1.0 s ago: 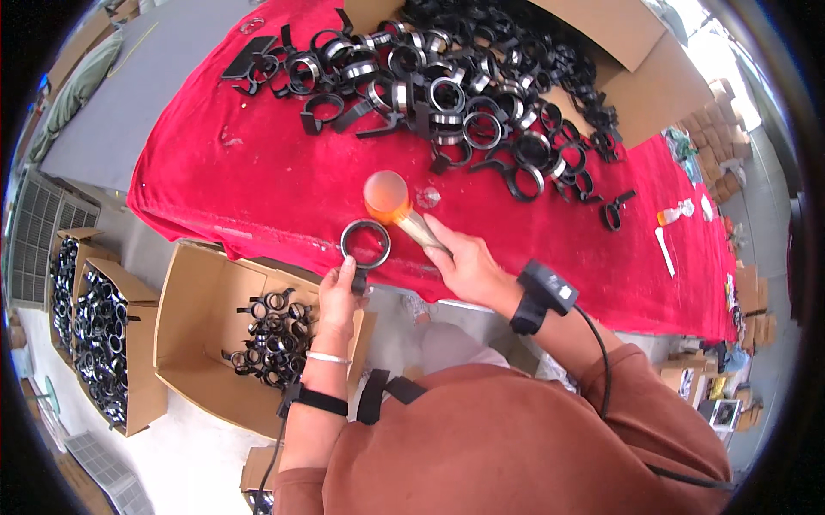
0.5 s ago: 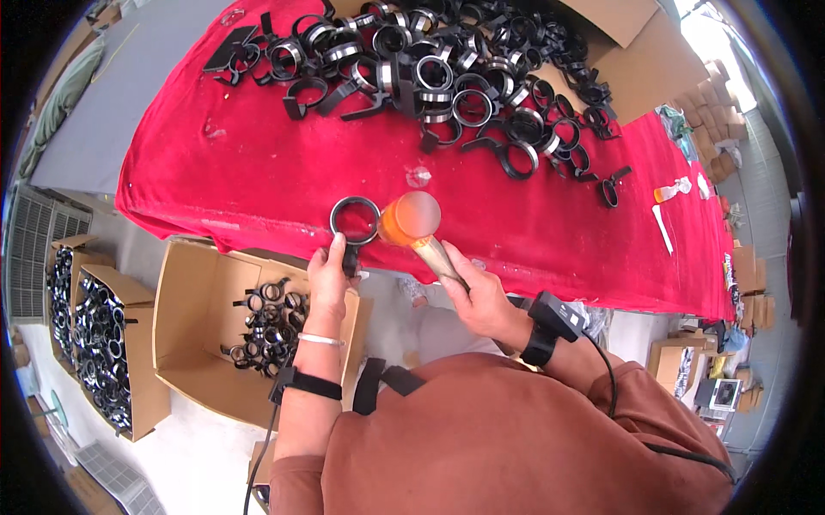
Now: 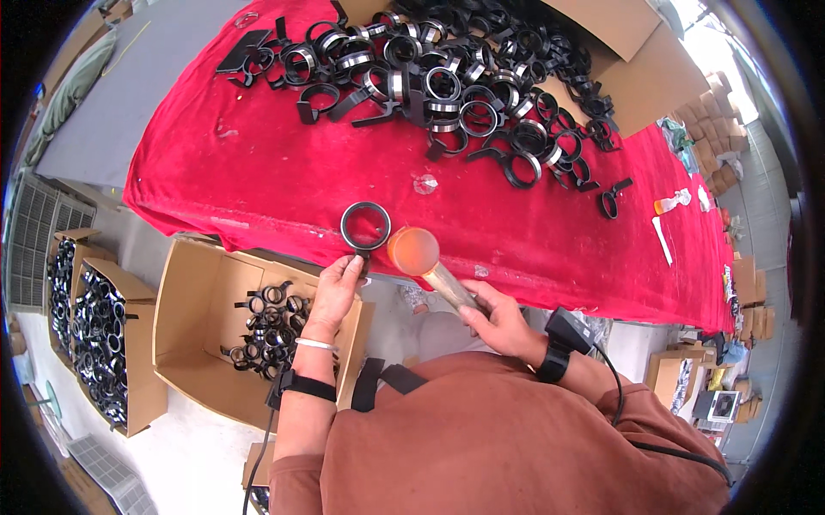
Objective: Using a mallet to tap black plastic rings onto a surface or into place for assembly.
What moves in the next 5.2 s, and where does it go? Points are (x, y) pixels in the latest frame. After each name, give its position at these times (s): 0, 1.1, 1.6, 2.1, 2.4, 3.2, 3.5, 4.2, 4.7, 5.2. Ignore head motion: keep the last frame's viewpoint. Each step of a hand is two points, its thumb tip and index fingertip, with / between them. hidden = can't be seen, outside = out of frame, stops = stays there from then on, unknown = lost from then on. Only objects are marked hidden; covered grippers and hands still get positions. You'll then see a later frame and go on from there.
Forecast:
orange-headed mallet with wooden handle: (436, 274) (394, 170) (446, 227) (426, 263) (475, 268) (506, 287) (511, 283) (426, 254) (435, 260) (362, 196)
black plastic ring with metal band: (365, 228) (367, 227) (362, 230) (360, 224) (305, 283) hidden hidden hidden hidden hidden
black plastic ring with metal band: (520, 169) (520, 169) (520, 169) (520, 169) (520, 169) (514, 179) (398, 203) (362, 227) stops
left hand: (358, 258)/(364, 263) (356, 258)/(363, 267) (351, 260)/(359, 268) (351, 260)/(357, 267) (302, 315)/(309, 311) (475, 175)/(480, 160) (364, 237)/(359, 203) (351, 242)/(350, 260) (353, 245)/(362, 262) (355, 240)/(361, 254)
right hand: (462, 309)/(457, 287) (420, 209)/(414, 175) (462, 267)/(454, 234) (457, 302)/(454, 267) (499, 302)/(493, 276) (522, 313)/(514, 299) (521, 312)/(514, 298) (448, 295)/(444, 271) (464, 300)/(459, 268) (402, 226)/(394, 192)

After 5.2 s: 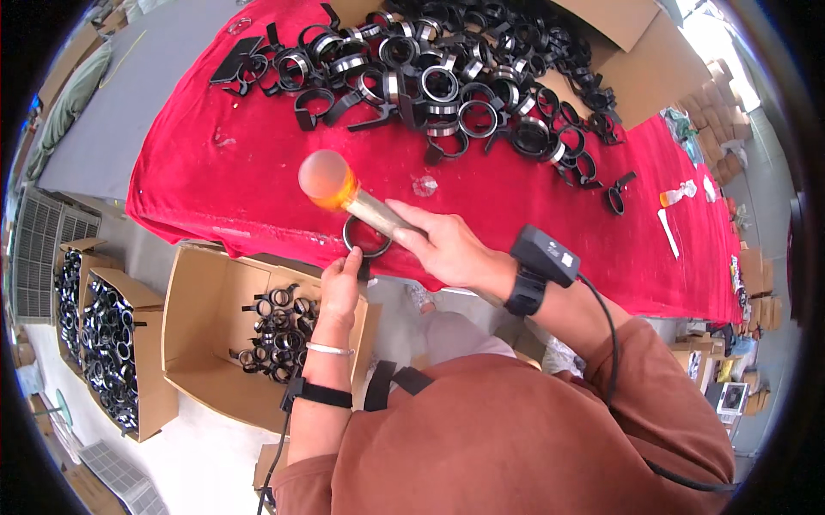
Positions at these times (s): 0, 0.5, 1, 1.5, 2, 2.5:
orange-headed mallet with wooden handle: (360, 205) (400, 213) (453, 244) (435, 260) (348, 235) (377, 196)
left hand: (356, 246)/(363, 260) (353, 252)/(362, 264) (348, 246)/(362, 265) (353, 262)/(362, 272) (352, 261)/(360, 274) (350, 264)/(359, 280)
right hand: (400, 234)/(392, 199) (429, 244)/(428, 226) (462, 283)/(464, 232) (457, 290)/(452, 253) (383, 256)/(370, 222) (401, 225)/(398, 193)

